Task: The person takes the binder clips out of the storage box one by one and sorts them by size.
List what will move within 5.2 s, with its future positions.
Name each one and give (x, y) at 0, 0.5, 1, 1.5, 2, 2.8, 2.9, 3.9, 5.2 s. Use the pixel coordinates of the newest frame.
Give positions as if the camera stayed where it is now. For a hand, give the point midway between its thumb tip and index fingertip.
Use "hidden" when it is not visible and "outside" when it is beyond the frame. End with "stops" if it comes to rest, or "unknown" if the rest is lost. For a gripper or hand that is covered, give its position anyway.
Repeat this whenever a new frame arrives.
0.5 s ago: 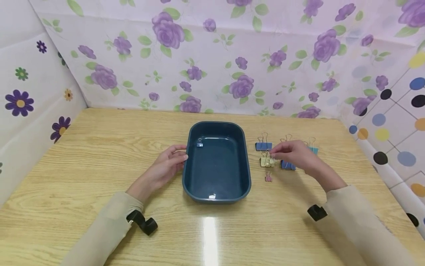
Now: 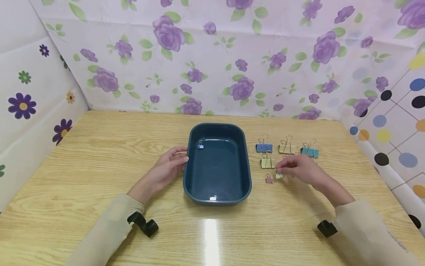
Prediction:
small yellow binder clip: (279, 175) (290, 183) stops
right hand: (273, 169) (283, 175) (286, 175) (289, 163) (273, 132) (232, 107) (227, 106) (198, 127) (198, 140)

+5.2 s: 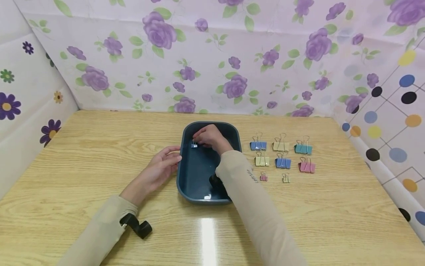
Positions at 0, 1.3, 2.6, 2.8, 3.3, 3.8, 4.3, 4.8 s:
small blue binder clip: (194, 145) (198, 134) (240, 142) (250, 146) (278, 158) (298, 173) (309, 180) (311, 181)
right hand: (192, 139) (194, 128) (236, 136) (246, 139) (273, 151) (293, 165) (304, 174) (305, 175)

